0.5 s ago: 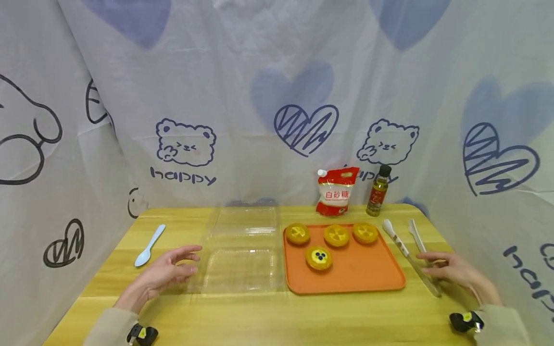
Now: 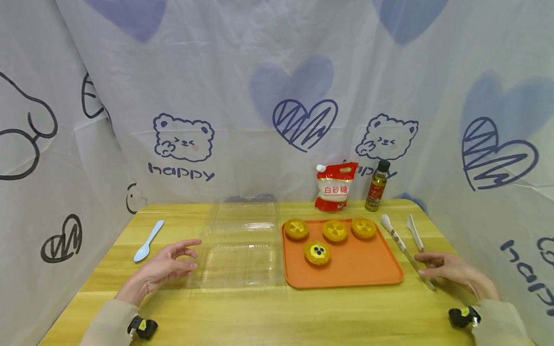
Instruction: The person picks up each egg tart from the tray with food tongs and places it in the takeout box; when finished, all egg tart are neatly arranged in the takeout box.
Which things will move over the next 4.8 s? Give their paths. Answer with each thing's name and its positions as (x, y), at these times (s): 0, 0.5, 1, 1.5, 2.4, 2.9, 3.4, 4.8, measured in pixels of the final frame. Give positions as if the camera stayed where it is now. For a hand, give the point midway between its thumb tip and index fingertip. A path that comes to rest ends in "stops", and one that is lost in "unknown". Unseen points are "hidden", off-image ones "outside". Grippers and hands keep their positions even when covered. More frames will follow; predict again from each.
white-tipped food tongs: (412, 249) (411, 248) (415, 242) (407, 239) (406, 238) (403, 237) (402, 235) (364, 228)
egg tart with yellow fruit: (364, 228) (364, 228) (364, 228) (364, 228) (364, 228) (364, 228) (363, 226) (323, 221)
right hand: (409, 260) (407, 255) (409, 246) (407, 240) (407, 239) (402, 237) (401, 235) (366, 228)

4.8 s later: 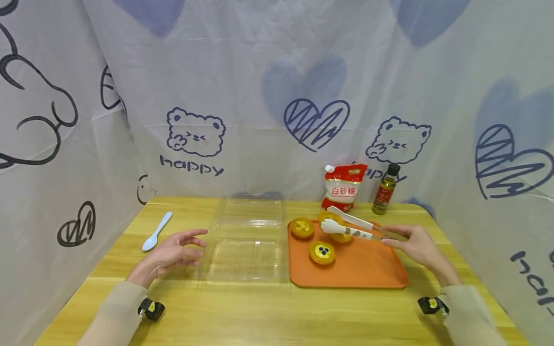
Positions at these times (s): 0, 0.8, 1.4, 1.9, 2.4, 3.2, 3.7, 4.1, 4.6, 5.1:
white-tipped food tongs: (371, 231) (340, 234) (317, 235) (301, 237) (287, 238) (272, 242) (266, 240) stops
egg tart with yellow fruit: (330, 221) (299, 225) (275, 229) (260, 232) (247, 236) (234, 243) (228, 243) stops
right hand: (373, 231) (344, 233) (322, 234) (306, 235) (292, 236) (279, 237) (273, 236) stops

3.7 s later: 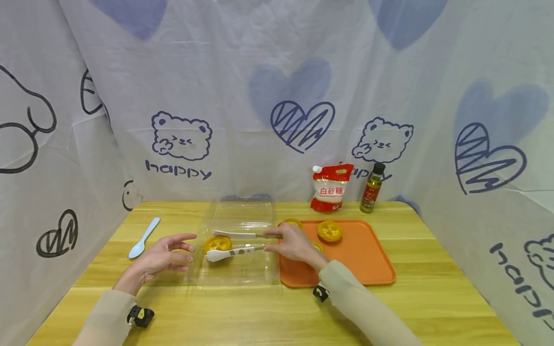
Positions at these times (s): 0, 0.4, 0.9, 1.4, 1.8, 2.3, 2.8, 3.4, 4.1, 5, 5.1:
white-tipped food tongs: (255, 242) (252, 242) (253, 242) (255, 241) (255, 241) (265, 239) (284, 242) (308, 241) (329, 241) (348, 249) (349, 249)
right hand: (262, 238) (259, 237) (260, 236) (262, 236) (262, 236) (271, 236) (289, 239) (312, 240) (333, 239) (351, 246) (352, 246)

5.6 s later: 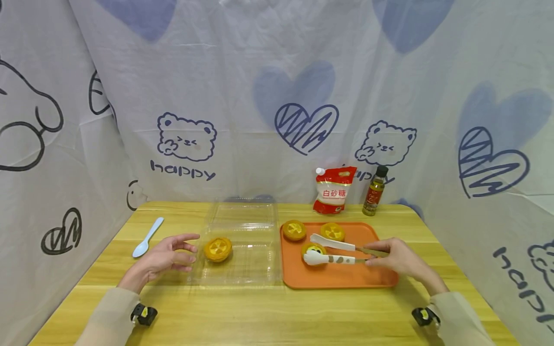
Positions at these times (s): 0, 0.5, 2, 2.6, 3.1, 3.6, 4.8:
white-tipped food tongs: (354, 254) (355, 257) (342, 242) (324, 245) (309, 248) (295, 252) (275, 256)
egg tart with blueberries: (314, 255) (314, 254) (299, 236) (280, 238) (266, 245) (253, 254) (236, 265)
right hand: (357, 249) (357, 253) (345, 243) (328, 244) (314, 245) (301, 248) (282, 250)

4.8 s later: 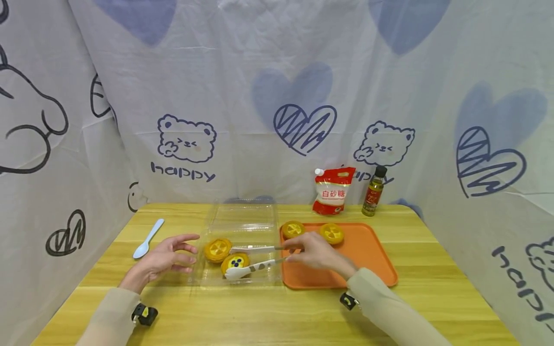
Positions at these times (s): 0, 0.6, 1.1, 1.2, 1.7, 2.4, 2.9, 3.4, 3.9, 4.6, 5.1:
white-tipped food tongs: (274, 256) (273, 256) (280, 254) (280, 253) (273, 257) (275, 257) (272, 257) (277, 253) (292, 246) (313, 243) (327, 241)
egg tart with blueberries: (235, 264) (233, 268) (233, 268) (233, 268) (224, 270) stops
right hand: (281, 250) (279, 250) (286, 247) (286, 247) (279, 250) (280, 249) (278, 250) (284, 247) (298, 241) (318, 240) (330, 239)

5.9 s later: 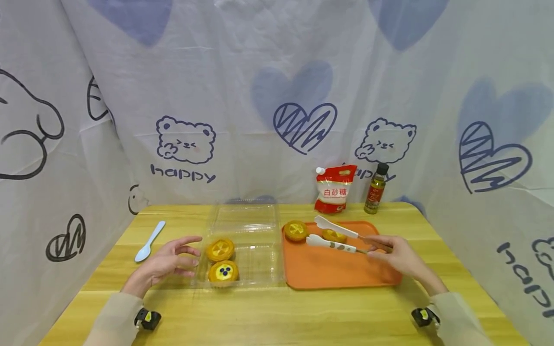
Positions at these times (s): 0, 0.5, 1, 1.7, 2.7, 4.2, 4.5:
white-tipped food tongs: (357, 242) (370, 239) (378, 241) (371, 240) (365, 237) (333, 229) (324, 229)
egg tart with yellow fruit: (334, 234) (334, 234) (334, 234) (333, 231) (324, 229) (291, 224) (280, 225)
right hand: (358, 242) (372, 239) (379, 240) (373, 239) (367, 237) (337, 230) (328, 229)

